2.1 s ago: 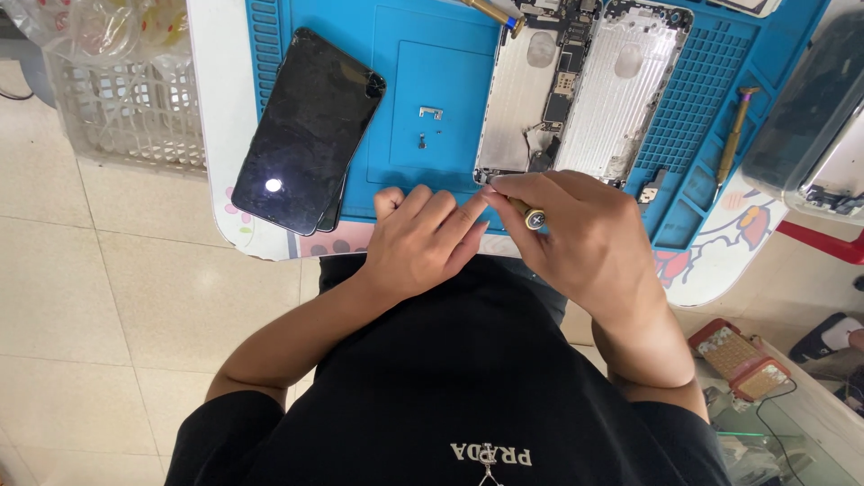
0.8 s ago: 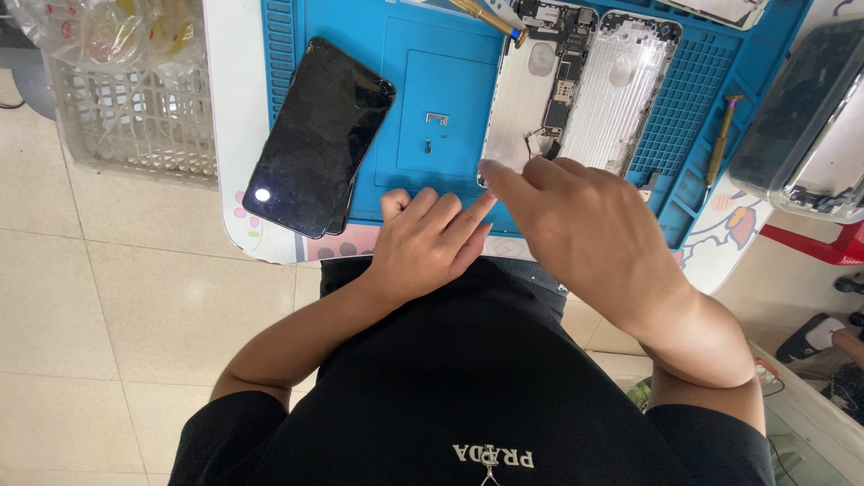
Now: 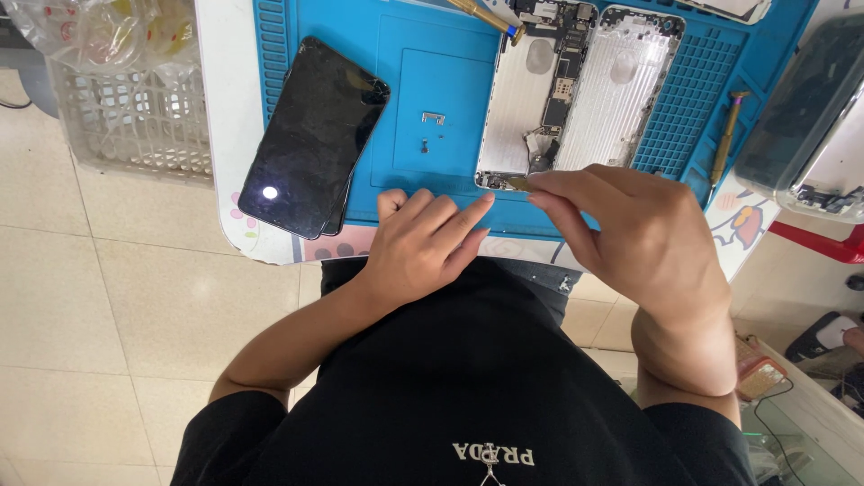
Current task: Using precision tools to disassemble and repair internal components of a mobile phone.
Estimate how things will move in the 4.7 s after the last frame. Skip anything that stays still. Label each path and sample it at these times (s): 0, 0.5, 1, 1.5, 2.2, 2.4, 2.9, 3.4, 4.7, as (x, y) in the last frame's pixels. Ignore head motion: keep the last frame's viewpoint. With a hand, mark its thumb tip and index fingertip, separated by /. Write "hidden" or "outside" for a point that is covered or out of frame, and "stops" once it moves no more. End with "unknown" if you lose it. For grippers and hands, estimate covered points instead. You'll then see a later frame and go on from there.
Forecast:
gold precision screwdriver: (532, 186) (558, 179) (569, 183) (558, 185) (553, 186) (543, 188) hidden hidden (523, 221)
left hand: (483, 233)/(489, 198) (481, 202)/(477, 163) (481, 197)/(480, 151) (479, 196)/(482, 149) (481, 195)/(482, 150) (480, 194)/(481, 150) (479, 198)/(480, 154) (476, 202)/(474, 164) (515, 242)/(520, 202)
right hand: (534, 198)/(541, 181) (546, 176)/(552, 164) (548, 181)/(566, 168) (547, 177)/(544, 173) (526, 175)/(534, 172) (506, 184)/(518, 171) (489, 199)/(506, 188) (491, 203)/(489, 153) (527, 231)/(555, 211)

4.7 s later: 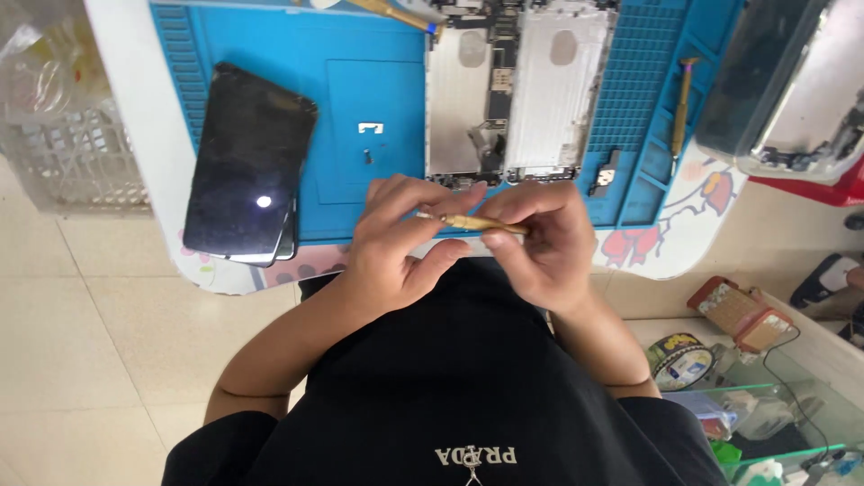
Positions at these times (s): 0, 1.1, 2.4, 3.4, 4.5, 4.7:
gold precision screwdriver: (483, 224) (485, 197) (453, 159) (426, 173) (421, 165) (427, 164)
curved silver tweezers: (412, 5) (412, 5) (472, 113) (512, 156) (488, 178) (487, 177)
left hand: (473, 249)/(472, 209) (492, 193)/(504, 193) (452, 163)/(479, 159) (420, 168)/(447, 170) (422, 166)/(425, 162) (425, 165)/(426, 161)
right hand: (489, 234)/(514, 211) (570, 93)/(562, 78) (470, 162)/(492, 152) (522, 177)/(518, 145) (498, 180)/(489, 155) (498, 178)/(488, 155)

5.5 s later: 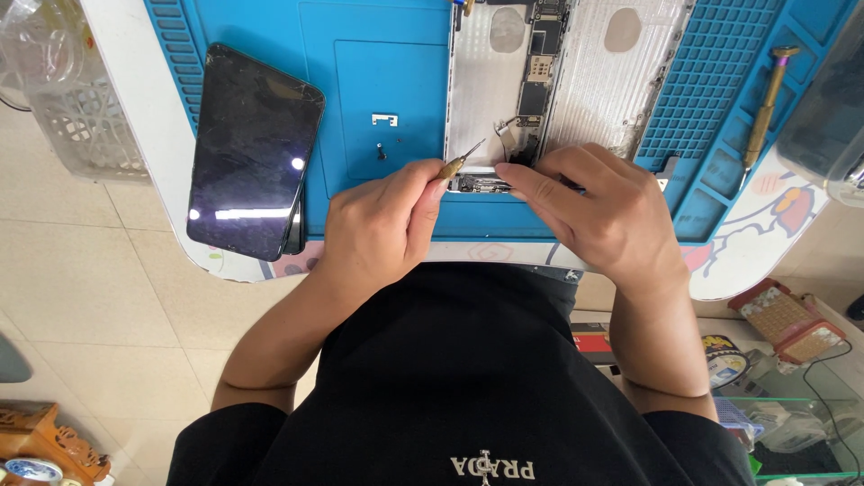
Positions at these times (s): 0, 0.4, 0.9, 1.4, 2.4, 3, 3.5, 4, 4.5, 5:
gold precision screwdriver: (443, 175) (442, 175) (442, 174) (444, 175) (475, 229) (500, 281) (555, 195) (557, 166) (542, 163) (533, 134)
curved silver tweezers: (505, 185) (505, 186) (506, 185) (506, 185) (499, 224) (448, 263) (410, 184) (416, 183) (429, 179) (433, 178)
left hand: (440, 180)/(441, 172) (440, 178)/(439, 173) (441, 179)/(443, 174) (443, 179)/(444, 172) (484, 238)/(474, 215) (469, 277)/(499, 255) (394, 196)/(401, 169) (409, 204)/(404, 185) (387, 201)/(413, 173) (391, 193)/(415, 176)
right hand: (514, 191)/(502, 167) (513, 188)/(501, 167) (515, 194)/(501, 167) (516, 195)/(505, 171) (516, 270)/(482, 202) (540, 264)/(502, 275) (545, 209)/(527, 159) (552, 176)/(556, 146) (533, 179)/(516, 148) (542, 163)/(504, 155)

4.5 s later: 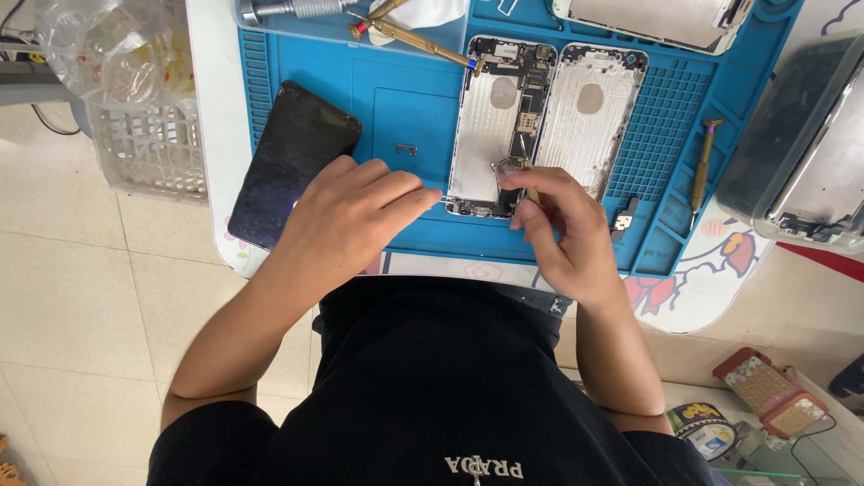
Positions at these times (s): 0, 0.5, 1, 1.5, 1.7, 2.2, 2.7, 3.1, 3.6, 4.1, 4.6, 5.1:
gold precision screwdriver: (533, 193) (527, 170) (511, 172) (528, 219) (552, 199) (526, 206) (533, 204) (504, 227) (463, 244) (461, 246) (501, 245) (517, 230)
curved silver tweezers: (443, 200) (445, 200) (448, 194) (451, 196) (452, 196) (452, 197) (450, 196) (337, 196) (399, 266) (416, 247) (414, 248) (407, 251)
left hand: (406, 216)/(430, 193) (410, 209)/(431, 197) (415, 197)/(432, 189) (417, 198)/(436, 188) (417, 199)/(438, 188) (418, 203)/(435, 190) (417, 201)/(434, 191) (375, 204)/(355, 159) (403, 265)/(402, 204) (415, 254)/(422, 189) stops
right hand: (526, 206)/(513, 179) (534, 193)/(504, 184) (522, 193)/(508, 187) (495, 224)/(502, 185) (536, 200)/(520, 193) (499, 200)/(490, 201) (506, 198)/(494, 202) (483, 217)/(467, 203) (452, 233)/(443, 222) (449, 238)/(441, 226) (485, 239)/(478, 224) (506, 221)/(501, 211)

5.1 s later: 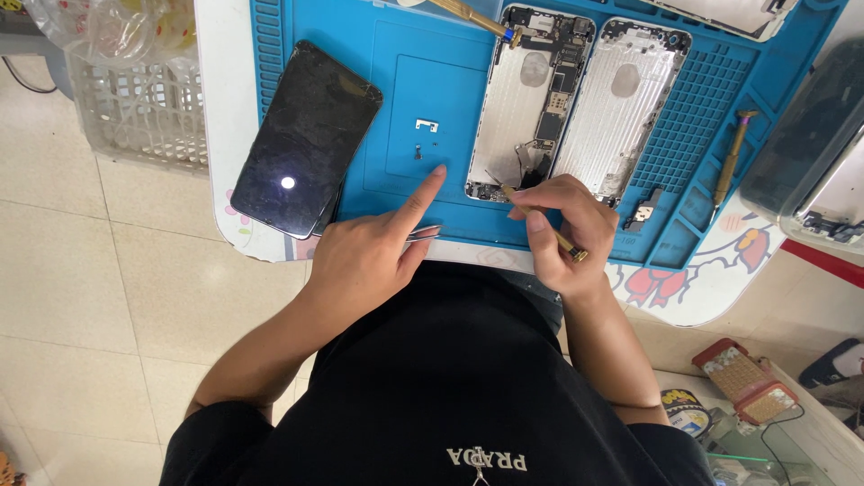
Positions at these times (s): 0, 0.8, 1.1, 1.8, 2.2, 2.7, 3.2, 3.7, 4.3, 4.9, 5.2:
gold precision screwdriver: (540, 220) (541, 229) (538, 227) (513, 230) (487, 225) (488, 228) (499, 227) (516, 229) (620, 221) (613, 219) (607, 223)
curved silver tweezers: (420, 236) (444, 245) (444, 246) (409, 238) (412, 240) (422, 229) (423, 230) (422, 234) (489, 246) (510, 248) (510, 248)
left hand: (430, 241)/(437, 167) (434, 251)/(464, 193) (436, 252)/(466, 194) (426, 233)/(434, 188) (420, 233)/(427, 176) (422, 238)/(439, 173) (424, 234)/(441, 170) (428, 236)/(442, 173) (489, 236)/(512, 206) (518, 226)/(538, 194) (518, 223)/(538, 192)
right hand: (530, 210)/(524, 199) (523, 211)/(513, 202) (525, 211)/(513, 201) (499, 217)/(498, 204) (474, 218)/(469, 204) (475, 217)/(470, 203) (485, 218)/(480, 205) (496, 218)/(491, 204) (591, 207)/(597, 199) (578, 203)/(584, 201) (568, 207)/(586, 201)

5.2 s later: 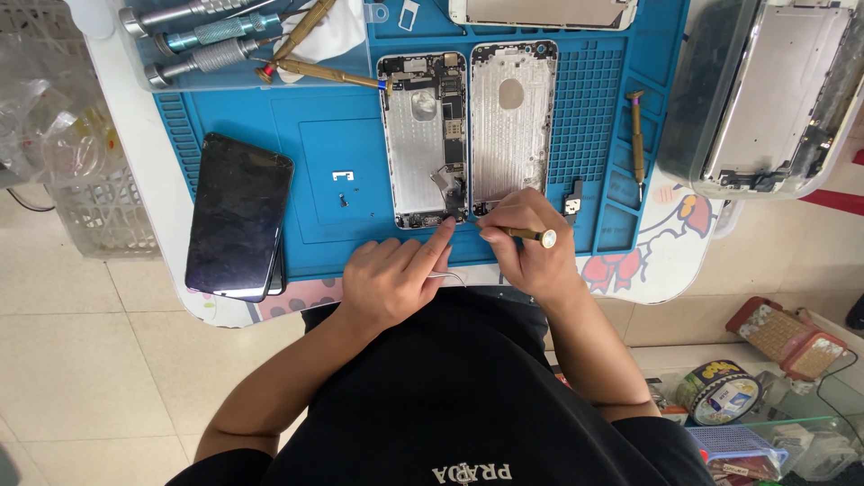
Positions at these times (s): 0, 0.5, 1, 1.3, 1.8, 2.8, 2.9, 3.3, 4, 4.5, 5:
gold precision screwdriver: (518, 232) (495, 252) (472, 236) hidden hidden hidden hidden (530, 262) (552, 261) (572, 261) (583, 252)
curved silver tweezers: (441, 274) (438, 276) (444, 260) (442, 261) (444, 260) (440, 262) (440, 262) (439, 277) (470, 292) (470, 292) (455, 297)
left hand: (447, 249)/(451, 218) (444, 251)/(450, 219) (435, 250)/(448, 222) (438, 250)/(444, 223) (431, 244)/(443, 219) (430, 244)/(442, 219) (429, 244)/(441, 220) (451, 254)/(453, 230) (478, 275)/(489, 242) (477, 276)/(490, 242) (459, 277)/(477, 246)
right hand: (479, 225)/(495, 216) (468, 249)/(464, 234) (480, 257)/(481, 246) (470, 247)/(475, 221) (490, 263)/(441, 216) (486, 259)/(462, 223) (491, 262)/(471, 227) (516, 269)/(517, 238) (537, 263)/(540, 233) (552, 260)/(556, 231) (582, 237)/(580, 222)

